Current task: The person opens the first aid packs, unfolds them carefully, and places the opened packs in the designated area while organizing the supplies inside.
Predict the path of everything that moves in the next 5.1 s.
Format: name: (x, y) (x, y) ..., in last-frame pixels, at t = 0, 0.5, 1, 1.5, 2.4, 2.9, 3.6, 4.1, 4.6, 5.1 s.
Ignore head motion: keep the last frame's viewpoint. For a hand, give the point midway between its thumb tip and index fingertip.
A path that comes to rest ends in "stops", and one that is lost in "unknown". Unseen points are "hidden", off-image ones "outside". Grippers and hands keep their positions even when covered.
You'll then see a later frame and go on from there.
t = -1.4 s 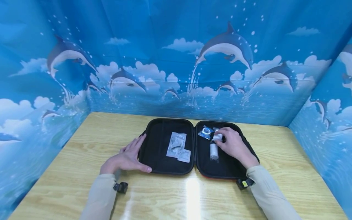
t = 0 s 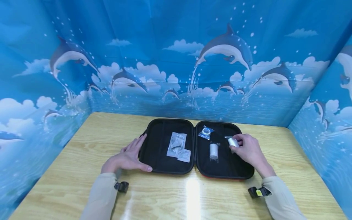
wrapped white bandage roll: (233, 143) (234, 145) (228, 147) (224, 147) (220, 149) (220, 149) (220, 148) (213, 151) stops
right hand: (232, 143) (232, 145) (226, 144) (226, 143) (225, 142) (224, 142) (223, 141) (219, 143) (221, 140) (222, 136)

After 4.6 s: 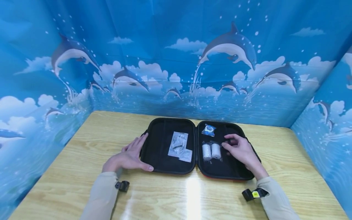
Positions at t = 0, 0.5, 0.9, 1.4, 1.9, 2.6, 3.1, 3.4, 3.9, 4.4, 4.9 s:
tape roll in blue wrapper: (209, 130) (209, 130) (209, 130) (209, 130) (209, 134) (213, 131) (228, 132) (236, 135) (235, 138) (228, 140) hidden
right hand: (223, 141) (224, 136) (215, 131) (207, 129) (208, 135) (213, 132) (229, 131) (237, 132) (238, 135) (233, 138) unknown

